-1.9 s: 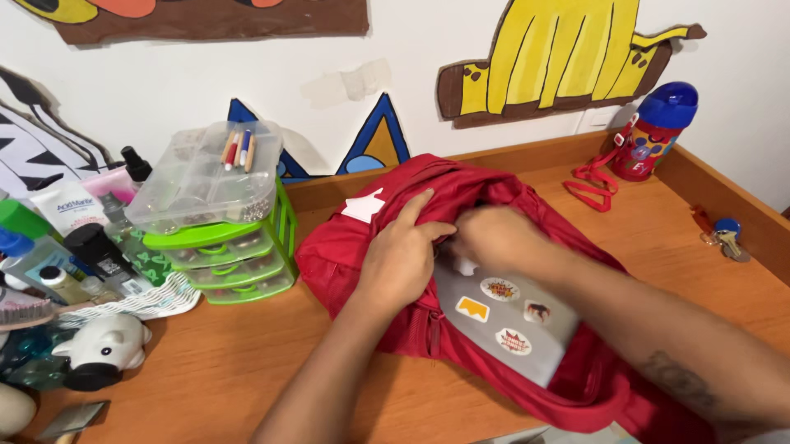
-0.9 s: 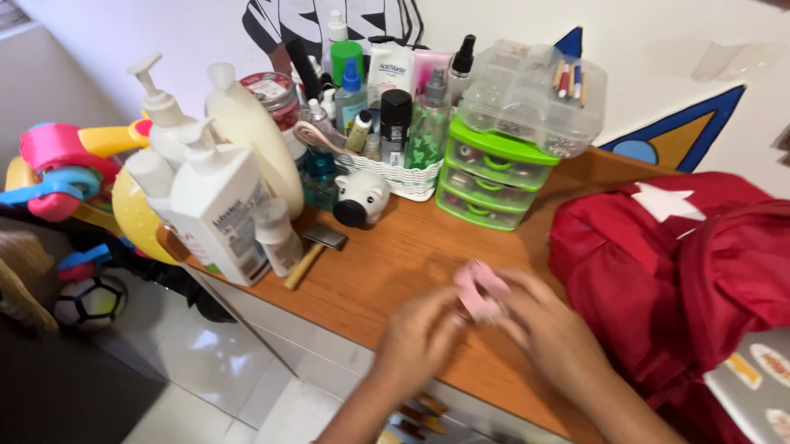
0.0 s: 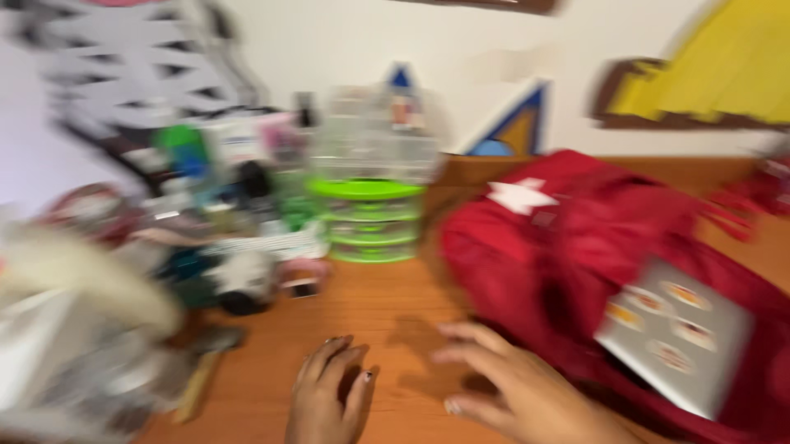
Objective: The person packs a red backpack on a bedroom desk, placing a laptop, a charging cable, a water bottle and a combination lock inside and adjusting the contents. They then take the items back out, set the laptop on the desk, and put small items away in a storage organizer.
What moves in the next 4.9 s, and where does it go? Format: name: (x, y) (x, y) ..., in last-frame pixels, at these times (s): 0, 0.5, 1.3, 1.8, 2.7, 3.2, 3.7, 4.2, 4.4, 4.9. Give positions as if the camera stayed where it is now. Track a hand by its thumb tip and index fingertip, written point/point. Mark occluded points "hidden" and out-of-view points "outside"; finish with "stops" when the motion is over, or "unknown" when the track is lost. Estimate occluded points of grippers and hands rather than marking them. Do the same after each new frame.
red backpack: (592, 265) (573, 262) (565, 264) (562, 261) (495, 242) stops
black coiled combination lock: hidden hidden (614, 241) (670, 257) outside hidden hidden hidden hidden hidden
left hand: (368, 371)/(357, 348) (678, 292)/(655, 278) (616, 231)/(627, 190) (613, 249)/(639, 212) outside unknown
right hand: (457, 407)/(442, 357) (784, 373)/(763, 319) (615, 265)/(611, 236) (689, 292)/(685, 265) outside unknown

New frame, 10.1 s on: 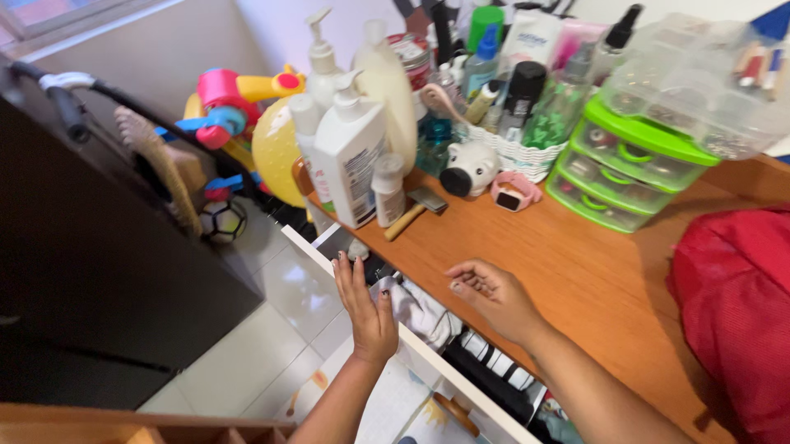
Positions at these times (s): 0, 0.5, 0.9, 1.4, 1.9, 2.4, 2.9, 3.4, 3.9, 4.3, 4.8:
red backpack: (738, 314) (738, 314) (738, 314) (738, 314) (766, 339) (730, 336) (761, 292) stops
white dresser drawer: (451, 382) (475, 377) (475, 377) hidden hidden hidden hidden (492, 380) (476, 371) (437, 403) (423, 386)
teal zip wallet: hidden hidden hidden hidden outside outside outside (598, 388) (482, 299) (353, 275) (356, 285)
left hand: (385, 290)/(359, 258) (410, 270)/(399, 236) (449, 286)/(452, 264) outside outside outside outside (499, 377)/(500, 366) (479, 384)/(472, 389) (358, 319)/(321, 304) (357, 322)/(320, 304)
right hand: (456, 288)/(451, 279) (452, 291)/(449, 287) (517, 371)/(511, 361) outside outside outside outside (625, 423)/(611, 341) (493, 320)/(501, 262) (365, 289)/(366, 244) (371, 288)/(369, 260)

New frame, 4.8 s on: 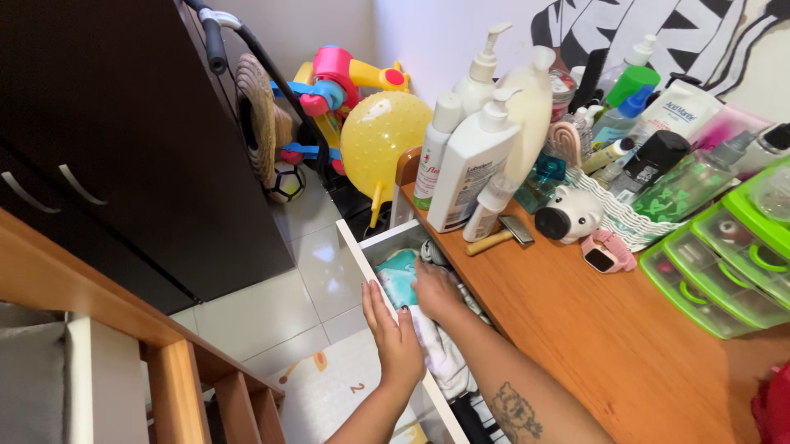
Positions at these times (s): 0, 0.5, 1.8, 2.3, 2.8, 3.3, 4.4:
red backpack: (774, 407) (774, 407) (774, 407) outside outside outside outside
white dresser drawer: (432, 395) (483, 403) hidden hidden hidden hidden hidden
teal zip wallet: (399, 276) (433, 253) hidden hidden hidden hidden hidden
magenta body mist bottle: hidden hidden hidden hidden hidden outside (694, 177)
left hand: (402, 310)/(372, 281) (438, 276)/(412, 253) outside outside outside outside (616, 260)/(616, 196)
right hand: (413, 284)/(418, 256) (447, 297)/(458, 253) outside outside outside outside (691, 192)/(749, 144)

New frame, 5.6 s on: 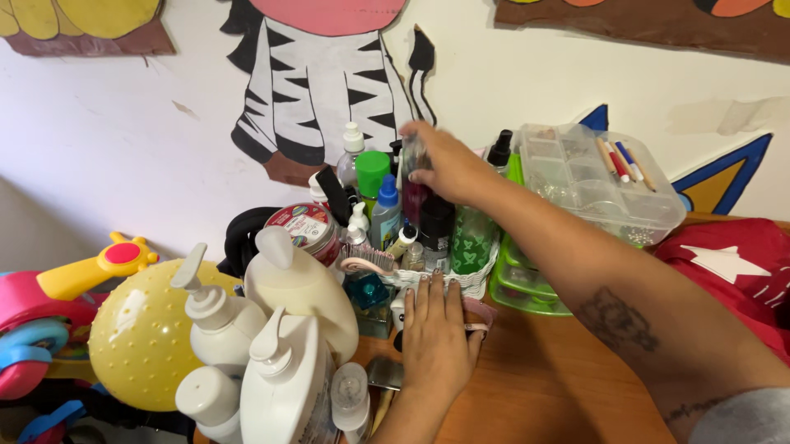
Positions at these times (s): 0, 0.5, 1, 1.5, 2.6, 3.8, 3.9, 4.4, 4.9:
red backpack: (734, 271) (734, 271) (734, 271) (734, 271) (734, 271) (749, 363) (760, 358) (785, 364) (780, 345)
left hand: (479, 333)/(451, 281) (477, 336)/(451, 286) (478, 338)/(451, 288) (476, 340)/(452, 288) (528, 347)/(505, 292) outside outside outside outside
right hand: (410, 176)/(401, 127) (409, 173)/(403, 128) (407, 173)/(407, 130) (415, 192)/(412, 151) (630, 348)/(614, 291) outside outside (752, 352)/(725, 334) outside

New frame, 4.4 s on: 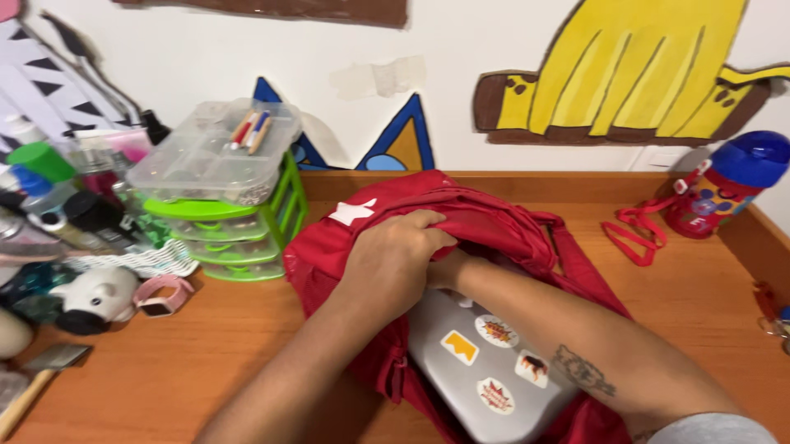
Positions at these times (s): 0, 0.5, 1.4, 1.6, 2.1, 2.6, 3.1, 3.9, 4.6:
red backpack: (432, 277) (430, 262) (430, 262) (430, 262) (430, 262) (430, 262) (434, 280) (438, 261) (417, 287)
white earbuds case: hidden (477, 295) (180, 356) (243, 282) (226, 277) (212, 284) stops
left hand: (424, 259)/(446, 240) (442, 335)/(450, 275) (151, 371)/(137, 339) (133, 366)/(112, 319) (148, 369)/(142, 331) (169, 358)/(165, 322) (459, 263)/(454, 223) (448, 237)/(460, 222) (455, 310)/(463, 248)
right hand: (384, 271)/(372, 260) (482, 306)/(460, 264) (170, 375)/(167, 351) (229, 291)/(237, 269) (223, 283)/(222, 261) (256, 359)/(250, 335) (519, 323)/(498, 302) (415, 212)/(423, 210) (524, 319)/(521, 313)

